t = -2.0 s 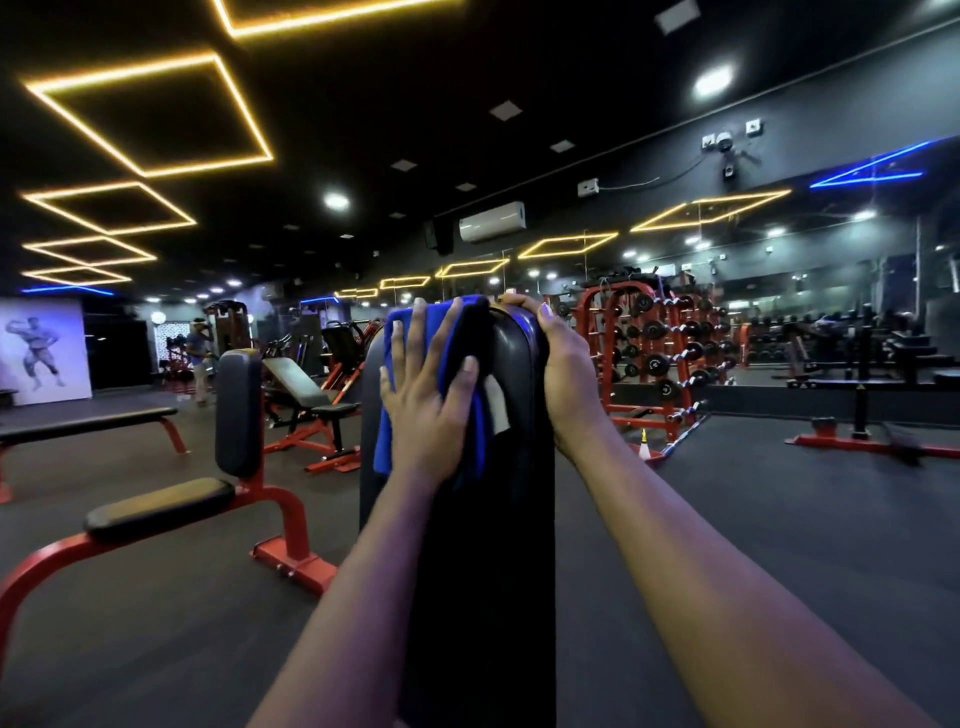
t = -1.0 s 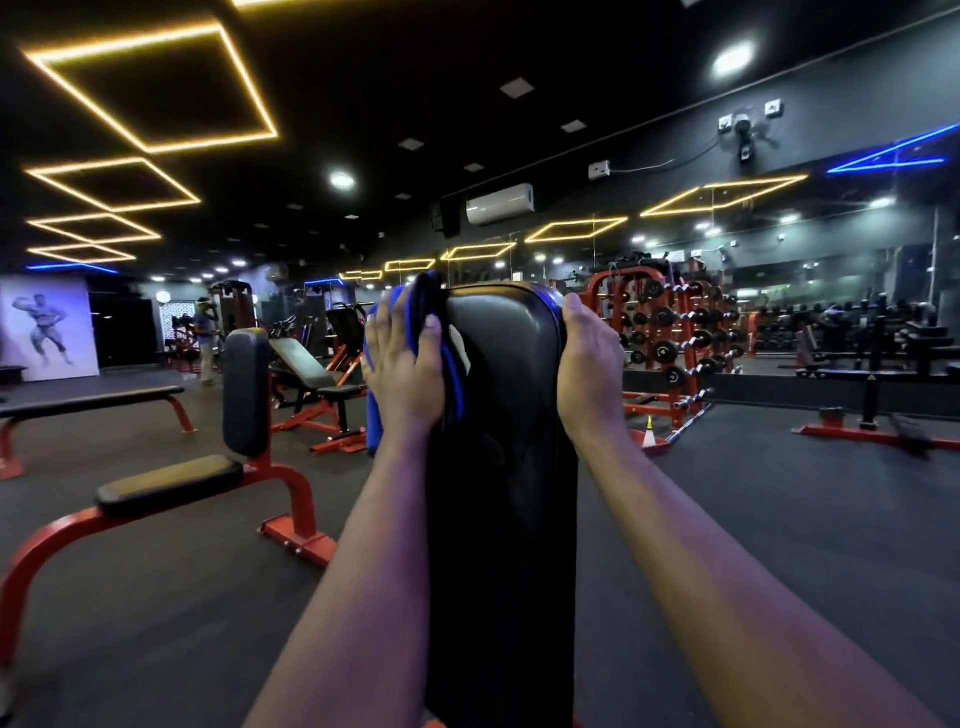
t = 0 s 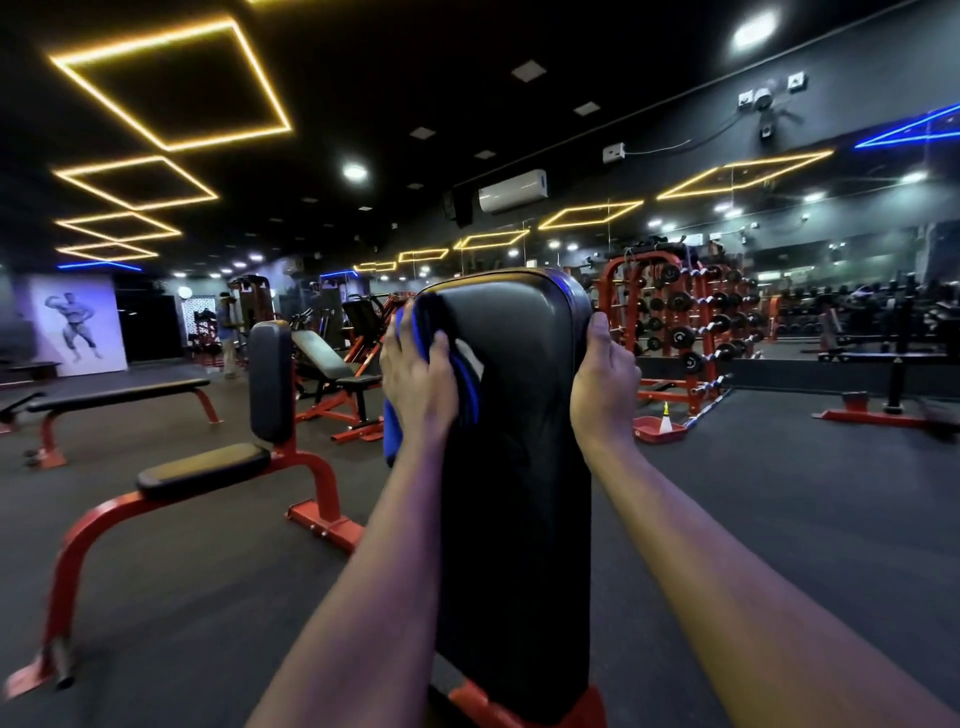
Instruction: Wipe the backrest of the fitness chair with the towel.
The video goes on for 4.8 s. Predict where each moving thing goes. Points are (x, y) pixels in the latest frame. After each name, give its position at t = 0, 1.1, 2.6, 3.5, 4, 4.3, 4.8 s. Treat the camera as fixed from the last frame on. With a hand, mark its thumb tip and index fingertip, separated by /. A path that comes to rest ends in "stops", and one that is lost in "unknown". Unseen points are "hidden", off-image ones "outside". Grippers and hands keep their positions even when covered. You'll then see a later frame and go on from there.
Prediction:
blue microfiber towel: (430, 378) (451, 464) (514, 400) (456, 524) (434, 392) (427, 522) (426, 493)
left hand: (436, 333)/(408, 307) (480, 447)/(461, 395) (557, 370)/(544, 315) (491, 502)/(475, 448) (450, 359)/(420, 328) (433, 491)/(408, 452) (441, 459)/(418, 426)
right hand: (599, 316)/(588, 377) (598, 311)/(546, 344) (594, 379)/(573, 385) (600, 369)/(579, 365) (598, 378)/(567, 422) (594, 378)/(563, 423) (597, 384)/(568, 432)

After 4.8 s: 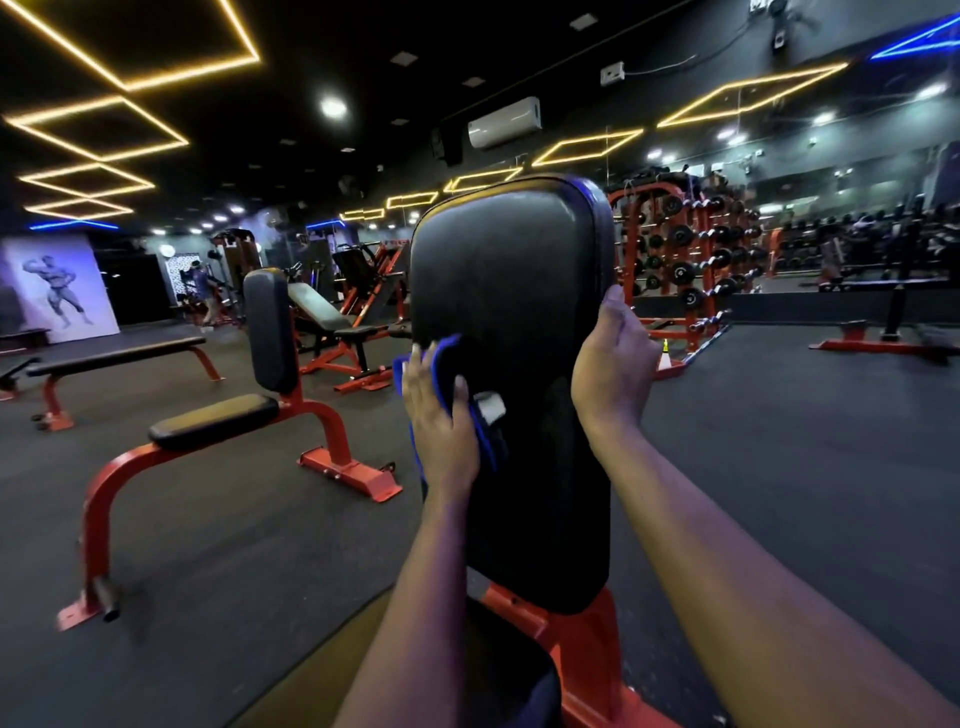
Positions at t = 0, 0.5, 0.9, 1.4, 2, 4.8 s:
blue microfiber towel: (447, 413) (436, 417) (443, 507) (457, 517) (483, 494) (505, 575)
left hand: (461, 379)/(434, 350) (449, 384)/(414, 362) (450, 468)/(418, 447) (461, 482)/(423, 466) (525, 468)/(485, 424) (507, 555)/(472, 556)
right hand: (620, 291)/(592, 340) (612, 346)/(587, 385) (611, 346)/(588, 382) (611, 348)/(587, 384) (614, 352)/(608, 347) (627, 396)/(596, 419)

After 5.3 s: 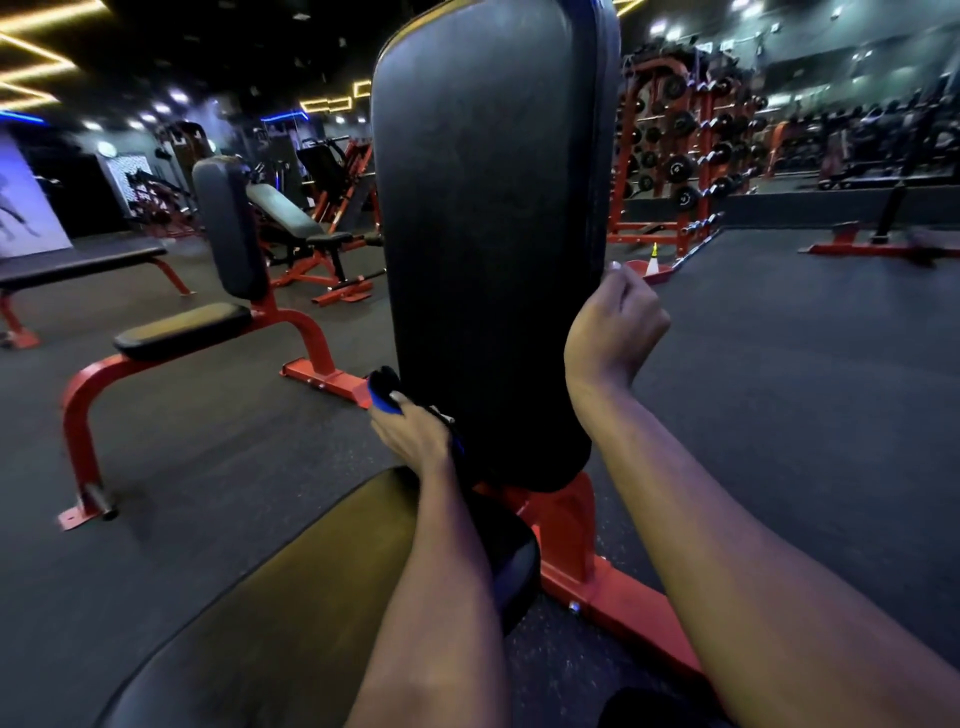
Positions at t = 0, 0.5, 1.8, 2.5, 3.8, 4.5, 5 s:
blue microfiber towel: (465, 444) (444, 430) (441, 38) (436, 103) (484, 254) (463, 157) (425, 371)
right hand: (618, 273)/(591, 305) (620, 268)/(584, 293) (623, 200)/(587, 258) (620, 201)/(583, 238) (619, 205)/(581, 216) (624, 199)/(581, 238) (627, 207)/(580, 234)

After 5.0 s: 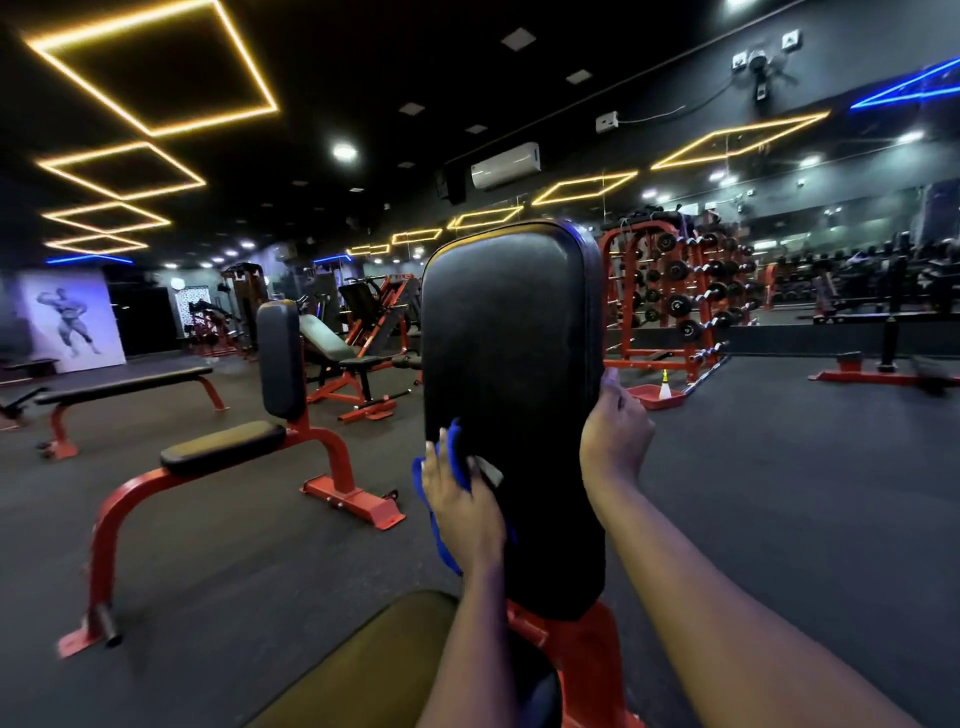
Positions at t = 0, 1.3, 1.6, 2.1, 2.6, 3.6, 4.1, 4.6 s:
blue microfiber towel: (454, 495) (460, 550) (437, 527) (430, 443) (425, 362) (500, 215) (474, 226) (573, 233)
left hand: (469, 461)/(441, 434) (438, 533)/(424, 547) (425, 476)/(438, 491) (423, 393)/(432, 418) (415, 332)/(416, 325) (532, 199)/(536, 183) (498, 209)/(505, 198) (596, 187)/(616, 181)
right hand: (616, 368)/(581, 386) (614, 379)/(579, 405) (612, 387)/(591, 424) (612, 387)/(586, 422) (613, 386)/(591, 420) (614, 388)/(591, 417) (611, 385)/(592, 416) (697, 316)/(679, 321)

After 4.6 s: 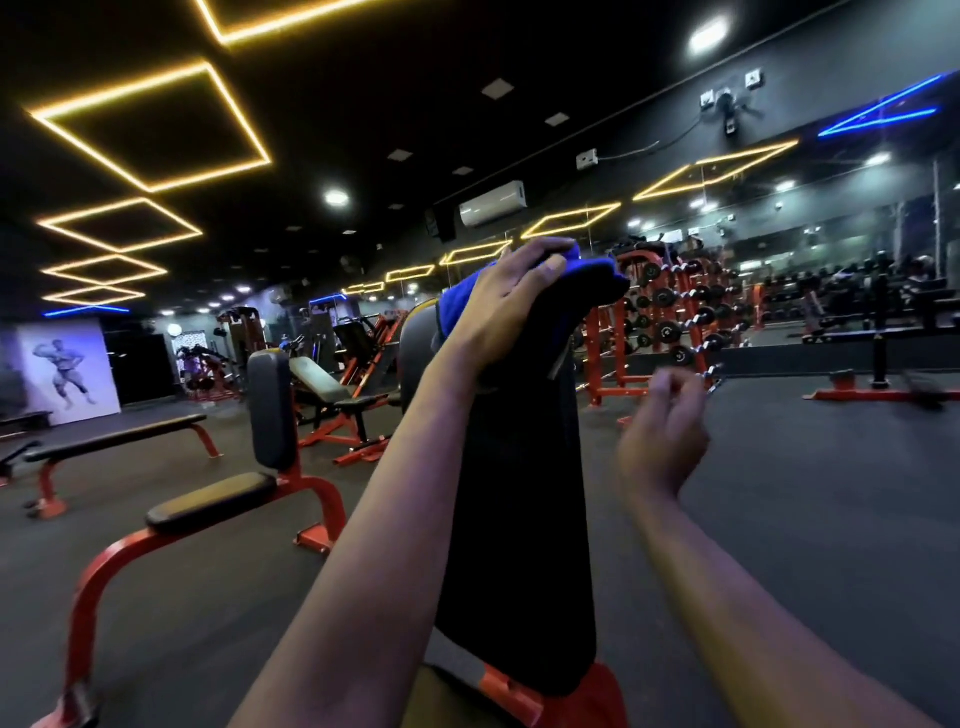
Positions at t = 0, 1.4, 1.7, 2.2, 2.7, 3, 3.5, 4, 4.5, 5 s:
blue microfiber towel: (537, 303) (531, 415) (538, 434) (597, 688) outside outside (517, 615) (201, 378) hidden hidden
left hand: (555, 261)/(575, 252) (481, 288)/(494, 280) (493, 298)/(493, 280) (537, 414)/(505, 351) (535, 419)/(499, 354) (536, 420)/(500, 353) (453, 436)/(458, 414) (167, 357)/(211, 328) outside unknown
right hand: (666, 377)/(649, 381) (555, 365)/(567, 334) (552, 412)/(569, 355) (620, 649)/(626, 560) outside/(596, 660) (587, 695)/(595, 661) (533, 575)/(525, 516) (215, 337)/(246, 327) outside unknown

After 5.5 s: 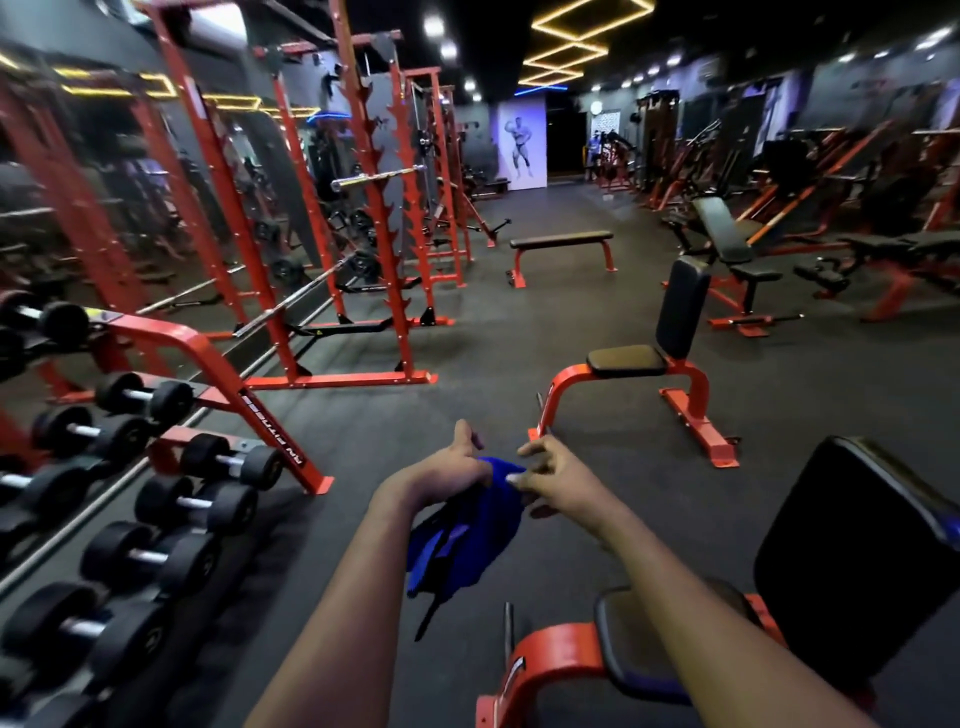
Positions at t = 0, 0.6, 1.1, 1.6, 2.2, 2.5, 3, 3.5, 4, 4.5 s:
blue microfiber towel: (468, 528) (394, 494) (335, 461) (321, 442) (287, 447) (278, 423) (276, 431) (260, 422) (269, 413) (278, 415)
left hand: (488, 478)/(479, 452) (316, 460)/(311, 435) (247, 390)/(248, 408) (230, 381)/(234, 388) (239, 340)/(252, 357) (216, 353)/(233, 364) (220, 334)/(240, 353) (160, 364)/(183, 370) (245, 338)/(263, 353) (268, 350)/(282, 362)
right hand: (507, 480)/(521, 460) (476, 458)/(484, 447) (455, 400)/(439, 435) (421, 401)/(421, 406) (331, 356)/(321, 353) (334, 371)/(317, 363) (308, 350)/(296, 358) (303, 351)/(291, 361) (274, 355)/(274, 348) (286, 360)/(297, 360)

